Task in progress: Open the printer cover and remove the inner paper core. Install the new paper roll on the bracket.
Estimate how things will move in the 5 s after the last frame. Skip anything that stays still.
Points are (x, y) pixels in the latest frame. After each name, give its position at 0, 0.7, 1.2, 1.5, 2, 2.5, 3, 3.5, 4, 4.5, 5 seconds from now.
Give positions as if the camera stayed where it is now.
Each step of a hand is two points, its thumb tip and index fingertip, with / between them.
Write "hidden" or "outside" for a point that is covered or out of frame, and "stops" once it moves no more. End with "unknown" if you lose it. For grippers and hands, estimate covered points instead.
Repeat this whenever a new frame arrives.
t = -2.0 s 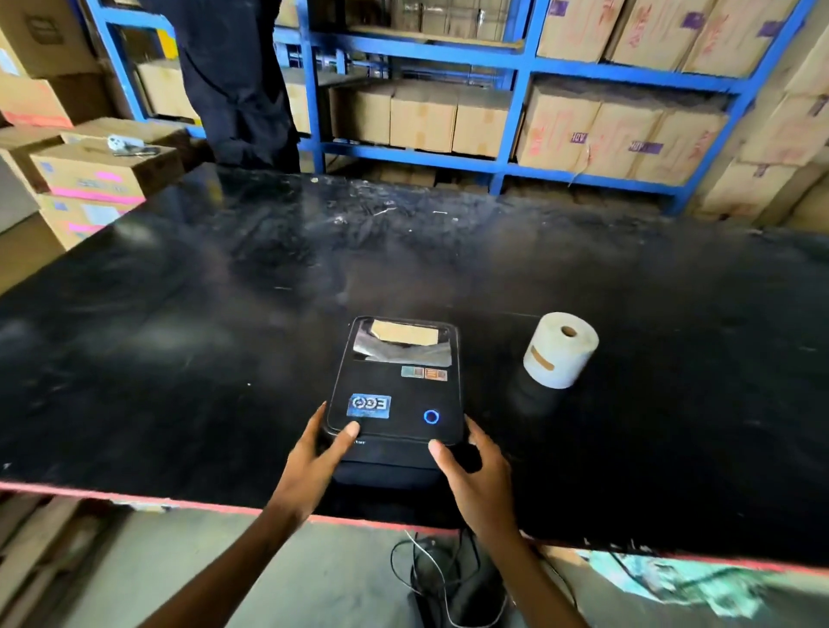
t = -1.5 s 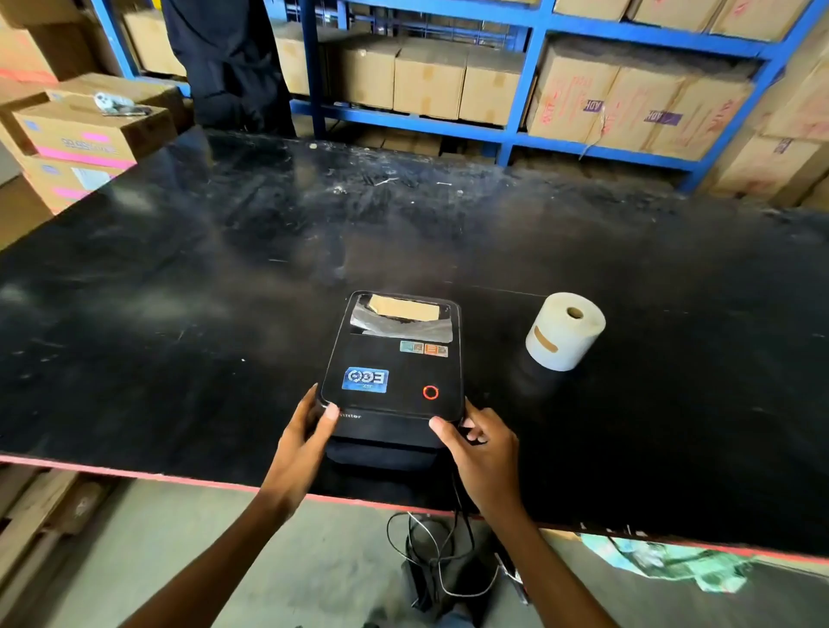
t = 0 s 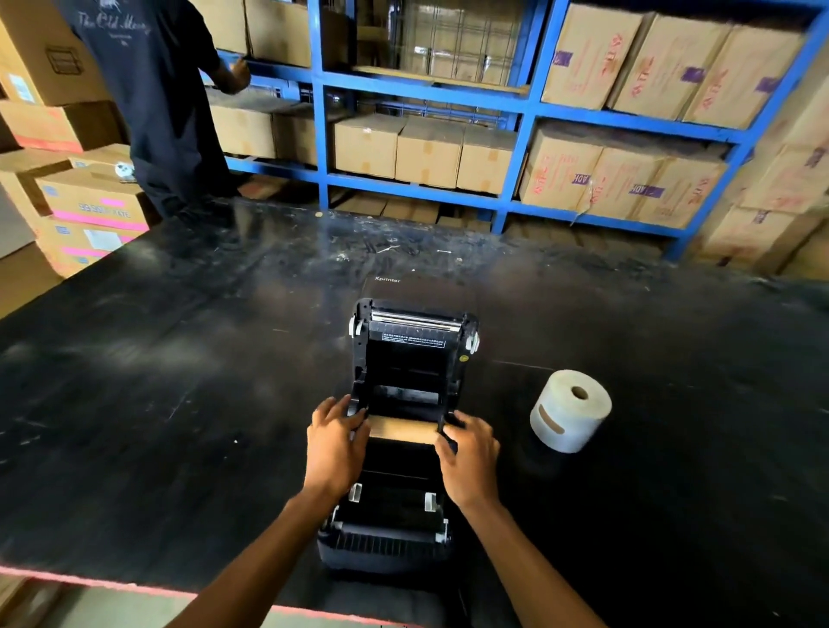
white paper roll: (570, 412) (570, 412) (570, 412) (570, 412) (570, 412) (570, 412) (567, 407) (572, 414) (593, 435) (596, 429) (573, 418)
brown cardboard core: (403, 430) (605, 439) (654, 478) (651, 468) (642, 465) (626, 482) (634, 495) stops
black roll spindle: (443, 434) (630, 452) (644, 485) (637, 475) (678, 468) (611, 519) stops
black spindle end plate: (363, 425) (528, 422) (529, 473) stops
strip of brown tape: (549, 420) (549, 420) (549, 420) (549, 420) (549, 420) (549, 420) (555, 424) (575, 402) (611, 434) (630, 439) (673, 548)
left hand: (365, 421)/(363, 411) (537, 431)/(537, 421) (535, 486)/(525, 471) (567, 469)/(553, 453) (590, 481)/(562, 470) (570, 498)/(552, 480) (542, 392)/(539, 408) (553, 386)/(553, 411) (605, 413)/(588, 429) (636, 414)/(605, 428) (590, 399)/(575, 420)
right hand: (438, 434)/(440, 422) (613, 448)/(609, 431) (648, 474)/(642, 486) (640, 462)/(634, 472) (691, 463)/(678, 466) (618, 503)/(619, 518) (580, 409)/(584, 384) (612, 402)/(612, 405) (643, 422)/(639, 405) (639, 425)/(632, 427) (663, 525)/(665, 524)

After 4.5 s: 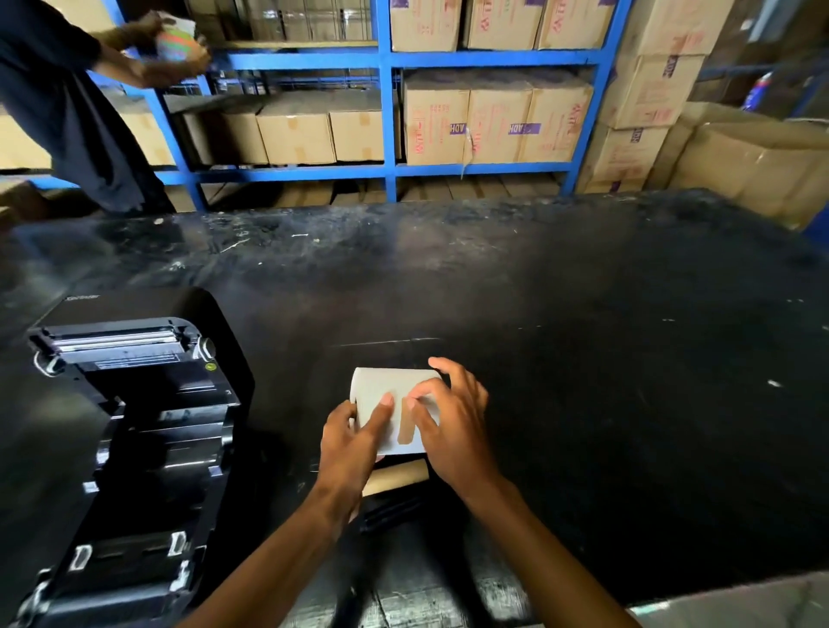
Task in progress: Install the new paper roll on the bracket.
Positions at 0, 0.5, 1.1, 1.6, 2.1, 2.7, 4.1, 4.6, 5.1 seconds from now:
white paper roll: (394, 410) (377, 402) (368, 428) (350, 411) (358, 396) (364, 386) (403, 369) (389, 362) (373, 355)
black roll spindle: (399, 509) (399, 509) (399, 509) (468, 392) (442, 365) (413, 375) (350, 359) (334, 351) (417, 322)
black spindle end plate: (366, 461) (366, 461) (366, 461) (366, 461) (366, 461) (366, 461) (326, 364) (338, 346) (321, 358)
strip of brown tape: (407, 421) (487, 520) stops
left hand: (395, 394)/(391, 410) (358, 384)/(365, 407) (343, 410)/(350, 420) (318, 396)/(328, 402) (322, 384)/(333, 384) (342, 367)/(335, 369) (330, 365)/(334, 343) (322, 364)/(323, 340) (312, 363)/(312, 344)
right hand: (414, 403)/(415, 405) (483, 495)/(487, 494) (434, 494)/(456, 493) (502, 386)/(510, 384) (471, 359)/(483, 342) (388, 364)/(402, 337) (424, 343)/(412, 342) (407, 329)/(396, 333) (387, 326)/(391, 313)

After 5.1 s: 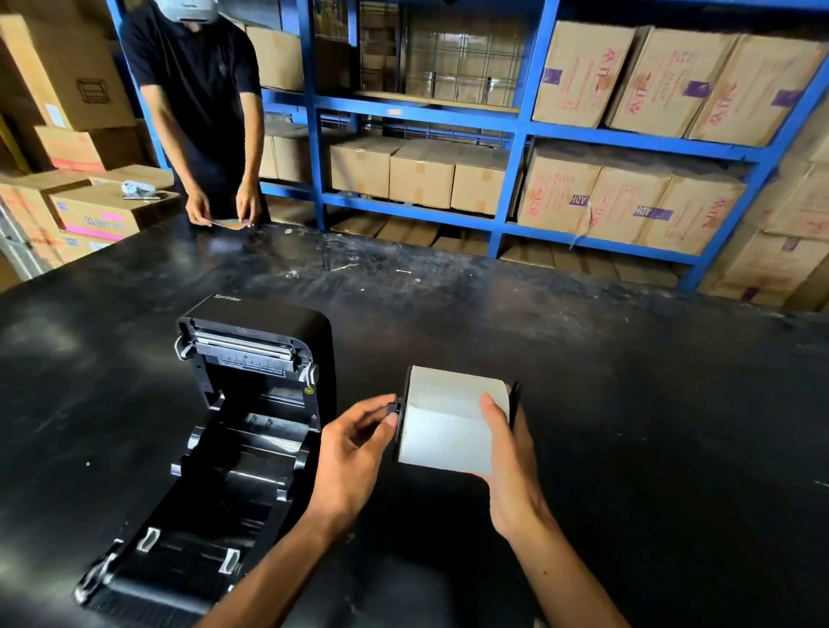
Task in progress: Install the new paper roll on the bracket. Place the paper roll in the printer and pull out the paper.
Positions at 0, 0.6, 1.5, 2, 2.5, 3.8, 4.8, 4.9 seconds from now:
white paper roll: (453, 421) (358, 450) (365, 433) (371, 417) (383, 398) (220, 452) (220, 473) (222, 475)
black roll spindle: (514, 404) (422, 426) (428, 434) (432, 422) (440, 390) hidden hidden hidden
black spindle end plate: (403, 412) (286, 454) hidden hidden hidden hidden hidden hidden
left hand: (395, 416)/(399, 397) (309, 463)/(314, 437) (339, 455)/(347, 424) (334, 388)/(350, 408) (344, 381)/(368, 386) (180, 451)/(205, 425) (189, 477)/(202, 448) (192, 479)/(203, 452)
right hand: (480, 398)/(483, 383) (365, 430)/(412, 389) (429, 423)/(429, 387) (429, 414)/(438, 374) (435, 397)/(449, 373) (241, 444)/(273, 434) (224, 477)/(249, 471) (222, 481)/(246, 478)

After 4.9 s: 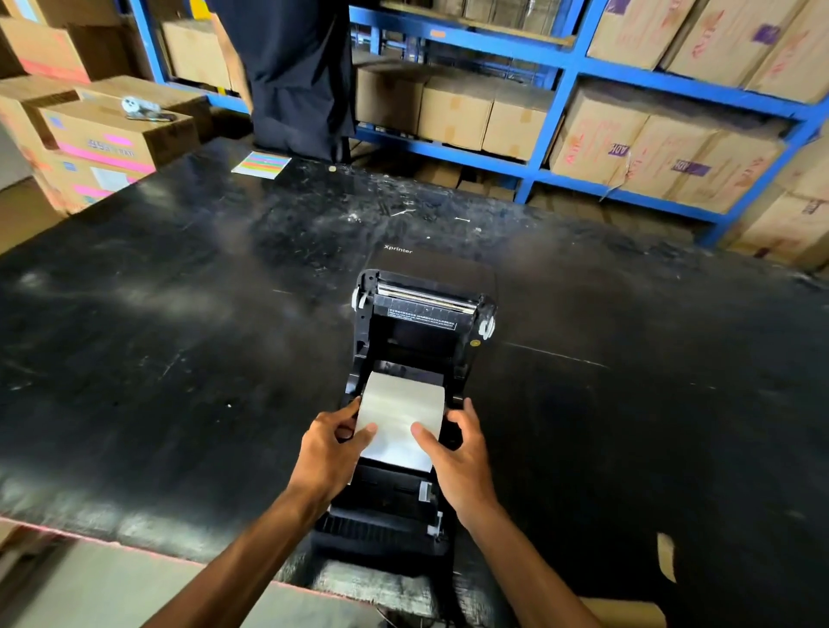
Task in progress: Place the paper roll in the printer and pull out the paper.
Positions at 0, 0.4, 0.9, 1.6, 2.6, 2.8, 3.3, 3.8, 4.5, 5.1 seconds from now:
left hand: (376, 422)/(372, 397) (362, 439)/(357, 441) (356, 449)/(355, 462) (355, 450)/(353, 463) (357, 446)/(352, 454) (357, 452)/(350, 464) (353, 452)/(346, 472) (353, 451)/(346, 462) (352, 448)/(349, 451) (352, 451)/(348, 450)
right hand: (410, 424)/(425, 421) (420, 442)/(436, 459) (423, 467)/(427, 477) (421, 471)/(421, 485) (430, 469)/(425, 485) (425, 467)/(423, 481) (422, 464)/(422, 480) (424, 464)/(423, 478) (401, 511)/(402, 518) (417, 495)/(425, 516)

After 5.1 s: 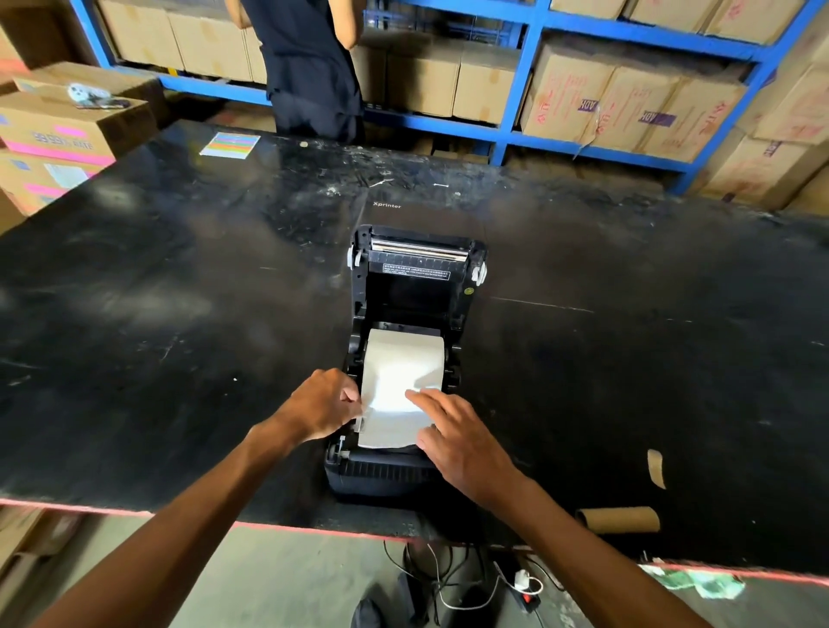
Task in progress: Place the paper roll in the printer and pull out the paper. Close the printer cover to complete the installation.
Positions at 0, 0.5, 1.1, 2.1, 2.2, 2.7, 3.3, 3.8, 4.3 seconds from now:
black label printer cover: (417, 262) (417, 262) (417, 262) (417, 262) (417, 262) (409, 268) (404, 375) (404, 381) (402, 383)
white paper roll: (403, 373) (403, 374) (406, 405) (397, 518) stops
left hand: (362, 404)/(358, 404) (372, 441)/(374, 446) (356, 486)/(369, 481) (321, 442)/(339, 481) (317, 438)/(337, 468) (313, 432)/(332, 464) (299, 416)/(340, 468) (332, 434)/(344, 475) (329, 434)/(342, 471)
right hand: (429, 434)/(438, 453) (419, 445)/(426, 451) (426, 506)/(428, 520) (418, 457)/(419, 460) (432, 352)/(426, 358) (450, 269)/(454, 267) (434, 461)/(455, 378) (467, 435)/(463, 419) (467, 436)/(457, 428)

